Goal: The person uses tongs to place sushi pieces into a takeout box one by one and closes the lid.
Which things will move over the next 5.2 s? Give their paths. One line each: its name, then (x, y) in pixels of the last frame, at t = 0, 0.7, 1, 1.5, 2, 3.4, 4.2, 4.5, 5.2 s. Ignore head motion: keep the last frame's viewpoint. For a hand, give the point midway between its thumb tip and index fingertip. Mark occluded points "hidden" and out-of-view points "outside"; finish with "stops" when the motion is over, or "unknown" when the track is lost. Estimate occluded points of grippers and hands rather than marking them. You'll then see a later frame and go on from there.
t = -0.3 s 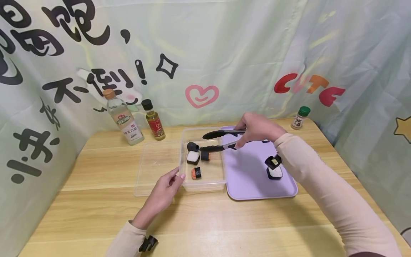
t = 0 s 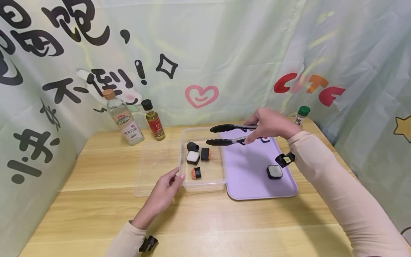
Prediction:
black and steel tongs: (243, 133) (281, 132) (290, 137) (292, 141) (292, 143) (277, 135) (247, 141) (237, 146) (228, 155)
sushi roll with red center: (265, 139) (265, 139) (265, 139) (265, 139) (266, 137) (248, 130) (218, 143) (211, 150) (206, 162)
right hand: (248, 136) (288, 134) (295, 138) (298, 142) (298, 144) (284, 137) (257, 144) (247, 148) (237, 156)

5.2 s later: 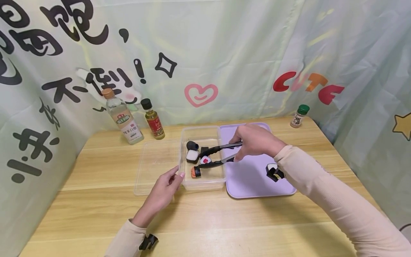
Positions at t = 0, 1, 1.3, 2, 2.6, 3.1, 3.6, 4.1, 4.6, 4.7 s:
black and steel tongs: (227, 153) (231, 151) (243, 147) (285, 158) (303, 171) (305, 174) (306, 175) (302, 167) (295, 158) (294, 158)
white-topped square sushi roll: (272, 169) (272, 169) (272, 169) (272, 169) (272, 169) (275, 169) (274, 169) (269, 162) (262, 165) (262, 165)
right hand: (236, 155) (240, 153) (252, 150) (296, 162) (315, 174) (317, 178) (317, 178) (314, 170) (306, 161) (306, 162)

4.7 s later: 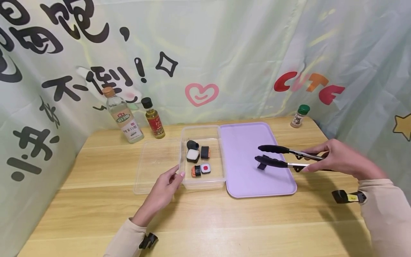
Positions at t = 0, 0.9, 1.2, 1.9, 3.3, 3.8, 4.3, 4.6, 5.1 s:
black and steel tongs: (295, 158) (292, 166) (291, 162) (290, 162) (284, 155) (277, 144) (259, 132) (248, 130) (234, 131)
white-topped square sushi roll: (263, 165) (264, 161) (262, 160) (260, 159) (255, 151) (248, 142) (231, 130) (221, 129) (208, 133)
right hand: (306, 162) (302, 168) (302, 165) (301, 167) (295, 159) (287, 148) (269, 134) (257, 131) (241, 132)

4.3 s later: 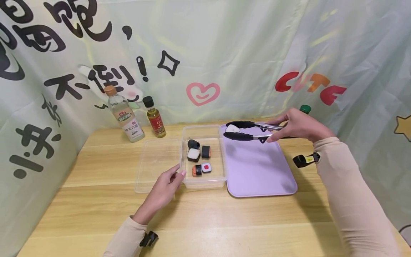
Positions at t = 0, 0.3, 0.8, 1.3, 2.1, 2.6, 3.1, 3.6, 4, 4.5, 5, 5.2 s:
black and steel tongs: (260, 132) (249, 130) (235, 130) (229, 133) (235, 132) (251, 137) (272, 143) (288, 146) (296, 148) (303, 152) stops
white-topped square sushi roll: (232, 130) (222, 128) (209, 132) (207, 137) (210, 141) stops
right hand: (270, 133) (258, 131) (242, 132) (236, 133) (242, 134) (260, 139) (283, 147) (297, 150) (304, 154) (307, 160) stops

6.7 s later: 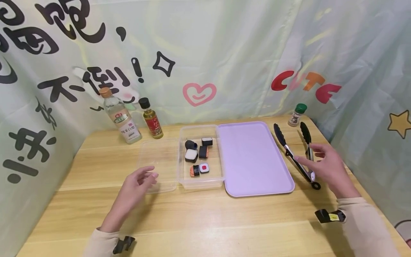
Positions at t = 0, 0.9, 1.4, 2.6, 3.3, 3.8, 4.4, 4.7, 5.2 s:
clear plastic lid: (157, 166) (157, 166) (157, 166) (155, 166) (151, 160) (161, 147) (185, 137) (191, 128) (192, 121)
left hand: (158, 171) (138, 170) (137, 174) (133, 184) (129, 184) (142, 171) (164, 158) (170, 148) (171, 133)
right hand: (307, 151) (223, 186) (187, 211) (175, 199) (171, 197) (186, 169) (211, 135) (218, 129) (223, 124)

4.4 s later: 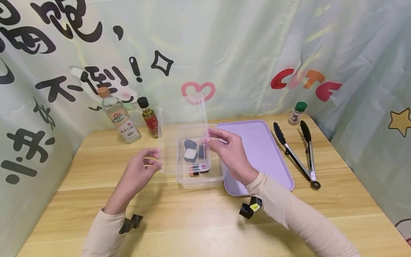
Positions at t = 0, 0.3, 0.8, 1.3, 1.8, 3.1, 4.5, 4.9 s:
clear plastic lid: (184, 137) (190, 127) (191, 120) (193, 120) (195, 137) (199, 151) stops
left hand: (163, 158) (169, 148) (170, 133) (170, 131) (171, 136) (181, 152) stops
right hand: (209, 135) (217, 129) (222, 124) (223, 124) (225, 129) (223, 147) stops

